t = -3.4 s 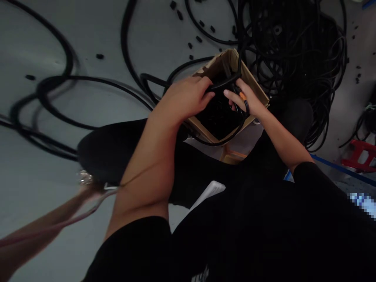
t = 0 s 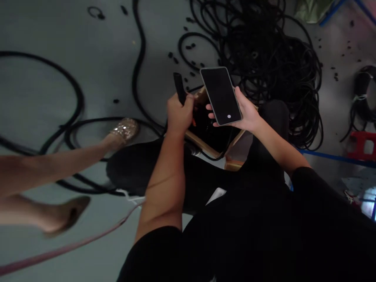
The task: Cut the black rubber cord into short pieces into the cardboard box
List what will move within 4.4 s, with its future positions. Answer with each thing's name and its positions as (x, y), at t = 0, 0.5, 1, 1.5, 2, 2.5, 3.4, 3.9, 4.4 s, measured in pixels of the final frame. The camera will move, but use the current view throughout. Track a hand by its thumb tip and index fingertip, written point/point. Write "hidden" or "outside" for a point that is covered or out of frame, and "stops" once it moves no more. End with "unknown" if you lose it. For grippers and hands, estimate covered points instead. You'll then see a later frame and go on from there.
black rubber cord: (181, 92) (173, 86) (176, 83) (175, 83) (175, 83) (175, 82) (175, 82) hidden hidden
smartphone: (222, 96) (202, 84) (202, 87) (201, 88) (201, 87) (202, 89) (201, 89) (201, 88) (203, 90)
left hand: (191, 94)/(193, 101) (182, 90)/(186, 95) (189, 88)/(193, 95) (188, 88)/(193, 95) (187, 80)/(194, 95) (188, 83)/(193, 96) (185, 80)/(191, 94) unknown
right hand: (226, 80)/(211, 100) (202, 105)/(200, 81) (207, 107)/(201, 84) (205, 101)/(199, 90) (206, 89)/(199, 91) (206, 78)/(198, 93) (206, 81)/(197, 93) (205, 84)/(197, 92) (221, 91)/(200, 95)

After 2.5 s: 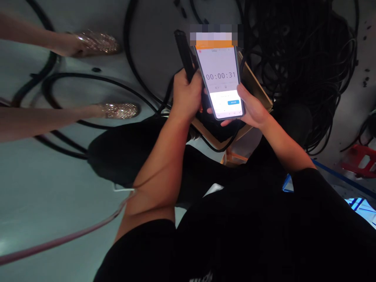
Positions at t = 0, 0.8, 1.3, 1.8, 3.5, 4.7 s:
right hand: (231, 70)/(213, 79) (230, 72)/(212, 79) (227, 77)/(212, 79) (241, 83)/(215, 82) (234, 72)/(208, 87) (228, 78)/(213, 77)

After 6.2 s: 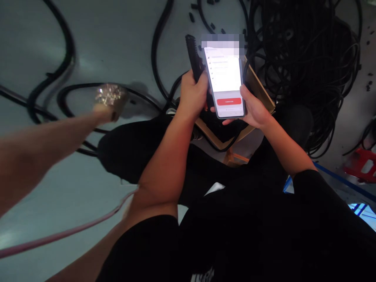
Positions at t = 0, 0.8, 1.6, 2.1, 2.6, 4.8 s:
black rubber cord: (194, 60) (194, 60) (195, 60) (193, 49) (193, 52) (195, 60)
left hand: (208, 64)/(209, 80) (208, 65)/(210, 79) (208, 66)/(212, 79) (172, 32)/(212, 63) (170, 32)/(204, 68) (212, 63)/(211, 81)
right hand: (230, 80)/(218, 80) (231, 83)/(217, 83) (235, 77)/(218, 80) (240, 79)/(219, 88) (233, 83)/(221, 88) (227, 78)/(218, 81)

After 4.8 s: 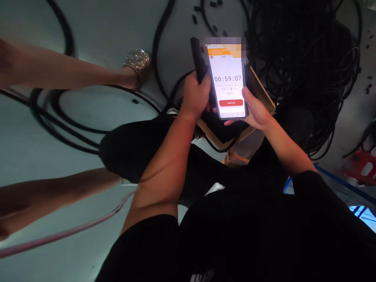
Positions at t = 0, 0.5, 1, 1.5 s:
right hand: (230, 79)/(220, 83) (237, 78)/(222, 83) (239, 81)/(221, 84) (244, 78)/(219, 82)

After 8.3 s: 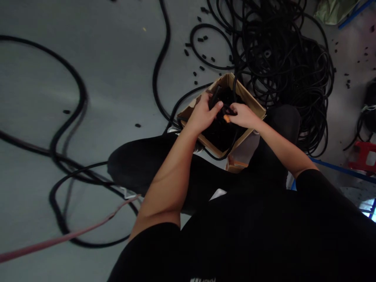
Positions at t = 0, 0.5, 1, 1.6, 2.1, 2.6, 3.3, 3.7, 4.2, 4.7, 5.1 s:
orange and black scissors: (226, 114) (232, 116) (232, 116) (233, 119) (233, 118) (232, 122) (230, 118) (232, 122) (234, 123) (241, 107) (238, 114)
black rubber cord: (214, 99) (211, 102) (220, 110) (212, 109) (217, 113) (214, 110) (217, 110) (217, 114) (221, 117) (225, 116) (214, 103)
left hand: (223, 99)/(215, 102) (212, 107)/(212, 104) (218, 114)/(219, 114) (214, 115)/(213, 107) (214, 117)/(218, 113) (216, 113)/(214, 113) (218, 114)/(216, 114) (217, 118)/(216, 118) (218, 121)/(219, 119) (222, 122)/(223, 116) (209, 109)/(211, 105)
right hand: (225, 117)/(229, 113) (223, 125)/(231, 122) (222, 123)/(233, 124) (230, 126)/(236, 126) (222, 123)/(234, 125) (225, 128)/(229, 130) (219, 121)/(229, 123) (226, 129)/(235, 128) (229, 129)/(236, 127) (222, 110)/(232, 110) (227, 122)/(228, 120)

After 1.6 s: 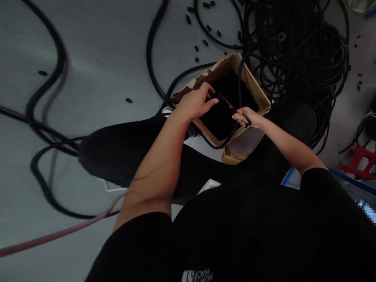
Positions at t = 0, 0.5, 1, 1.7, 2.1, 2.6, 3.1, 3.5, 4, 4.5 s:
orange and black scissors: (236, 110) (236, 108) (234, 112) (233, 108) (234, 112) (236, 113) (247, 98) (242, 104) (238, 106) (237, 105)
black rubber cord: (214, 95) (219, 100) (216, 97) (219, 97) (219, 100) (223, 105) (228, 105) (217, 88) (222, 97) (222, 96)
left hand: (216, 102)/(216, 92) (215, 104)/(221, 100) (218, 99)/(216, 99) (220, 101)/(218, 100) (218, 106)/(217, 105) (219, 109)/(220, 107) (223, 110)/(225, 105) (211, 95)/(213, 89) (216, 101)/(220, 95) (218, 101)/(222, 95)
right hand: (231, 116)/(238, 117) (224, 112)/(236, 116) (225, 118)/(230, 121) (220, 110)/(232, 112) (227, 118)/(237, 120) (230, 119)/(238, 118) (225, 98)/(236, 98) (229, 112)/(231, 109) (227, 115)/(231, 114) (225, 113)/(230, 113)

